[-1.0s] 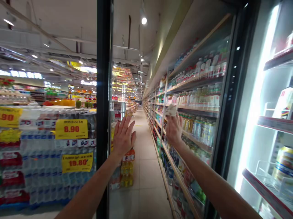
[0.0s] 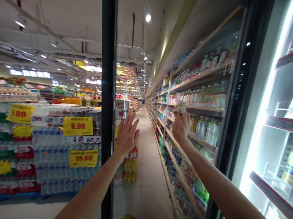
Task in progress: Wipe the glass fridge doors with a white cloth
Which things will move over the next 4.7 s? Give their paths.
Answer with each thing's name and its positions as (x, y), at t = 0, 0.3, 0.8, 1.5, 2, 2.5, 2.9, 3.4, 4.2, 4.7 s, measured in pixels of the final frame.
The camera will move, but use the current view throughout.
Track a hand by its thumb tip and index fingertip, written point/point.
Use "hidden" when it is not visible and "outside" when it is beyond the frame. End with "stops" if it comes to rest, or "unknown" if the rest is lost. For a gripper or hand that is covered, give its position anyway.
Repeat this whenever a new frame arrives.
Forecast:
white cloth: (180, 109) (186, 107) (197, 114) (194, 111) (196, 109) (196, 108) (198, 108) (190, 107) (162, 116) (162, 118)
right hand: (176, 121)/(175, 112) (180, 121)/(179, 111) (189, 127)/(190, 117) (184, 122)/(186, 113) (186, 119)/(188, 108) (187, 118)/(190, 108) (190, 117)/(193, 107) (181, 120)/(182, 109) (168, 125)/(163, 118) (167, 129)/(162, 122)

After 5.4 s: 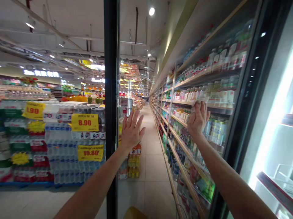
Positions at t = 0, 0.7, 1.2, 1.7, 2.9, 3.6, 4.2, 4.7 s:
white cloth: (198, 105) (181, 112) (188, 106) (198, 106) (169, 113) (199, 98) (175, 106) (171, 110)
right hand: (189, 116)/(191, 105) (178, 124)/(176, 115) (182, 119)/(183, 109) (188, 116)/(191, 106) (173, 123)/(168, 115) (186, 112)/(188, 102) (175, 117)/(173, 108) (172, 121)/(168, 114)

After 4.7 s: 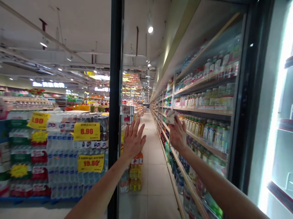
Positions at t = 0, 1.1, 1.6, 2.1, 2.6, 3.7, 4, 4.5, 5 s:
white cloth: (171, 117) (170, 120) (173, 119) (165, 123) (166, 123) (158, 110) (159, 101) (165, 120) (158, 115)
left hand: (145, 135)/(145, 124) (144, 134)/(144, 124) (144, 135)/(145, 125) (143, 134)/(145, 124) (144, 134)/(145, 124) (162, 129)/(163, 117) (158, 112)/(160, 101) (156, 130)/(165, 124) (154, 127)/(158, 121)
right hand: (173, 128)/(169, 121) (174, 131)/(169, 124) (175, 129)/(170, 122) (171, 133)/(165, 128) (171, 134)/(165, 128) (163, 128)/(165, 112) (175, 119)/(179, 106) (179, 121)/(181, 109) (180, 121)/(183, 109)

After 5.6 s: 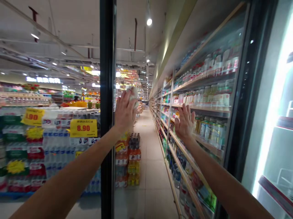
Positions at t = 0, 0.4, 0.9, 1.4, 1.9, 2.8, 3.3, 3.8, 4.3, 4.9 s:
white cloth: (132, 95) (148, 119) (140, 99) (148, 100) (170, 128) (165, 138) (160, 110) (211, 109) (208, 120) (174, 141)
left hand: (140, 115)/(145, 109) (142, 131)/(147, 127) (141, 117)/(145, 112) (145, 118)/(151, 112) (159, 133)/(167, 131) (155, 140)/(160, 140) (160, 128)/(159, 108) (159, 128)/(152, 108) (156, 150)/(158, 135) (157, 148)/(157, 133)
right hand: (176, 119)/(179, 107) (176, 119)/(178, 107) (177, 119)/(178, 108) (177, 119)/(179, 108) (179, 120)/(181, 108) (182, 121)/(184, 109) (154, 115)/(158, 102) (209, 110)/(217, 101) (205, 126)/(213, 117) (171, 151)/(170, 139)

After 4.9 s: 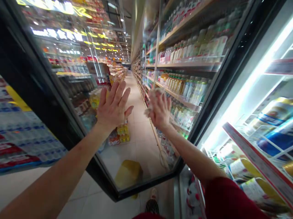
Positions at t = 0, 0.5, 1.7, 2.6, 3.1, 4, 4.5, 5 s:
white cloth: (155, 100) (171, 95) (158, 109) (148, 109) (141, 102) (127, 69) (118, 65) (118, 37)
left hand: (134, 109)/(131, 89) (133, 107)/(130, 90) (128, 108)/(130, 92) (128, 107)/(131, 93) (127, 106)/(130, 93) (129, 72)/(124, 46) (128, 83)/(129, 63) (123, 61)/(126, 38)
right hand: (151, 111)/(150, 98) (166, 104)/(171, 90) (156, 116)/(154, 106) (149, 117)/(146, 107) (143, 111)/(140, 98) (170, 81)/(174, 63) (169, 82)/(172, 63) (169, 83)/(172, 66)

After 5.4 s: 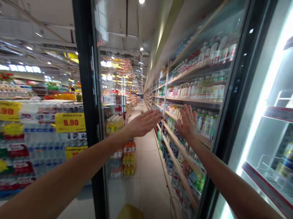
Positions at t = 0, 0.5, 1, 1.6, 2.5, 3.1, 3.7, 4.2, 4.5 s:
white cloth: (160, 116) (153, 105) (150, 98) (149, 91) (157, 87) (151, 136) (156, 156) (141, 128) (141, 134)
left hand: (153, 122)/(162, 116) (148, 114)/(158, 108) (149, 110)/(157, 102) (152, 105)/(156, 94) (163, 106)/(169, 95) (146, 145)/(155, 139) (148, 162)/(158, 158) (138, 145)/(142, 132) (127, 149)/(129, 136)
right hand: (178, 120)/(179, 109) (178, 120)/(180, 108) (178, 119)/(180, 109) (178, 119)/(180, 109) (184, 119)/(188, 108) (183, 119)/(185, 109) (183, 119)/(184, 108) (133, 145)/(134, 134) (141, 146)/(142, 139)

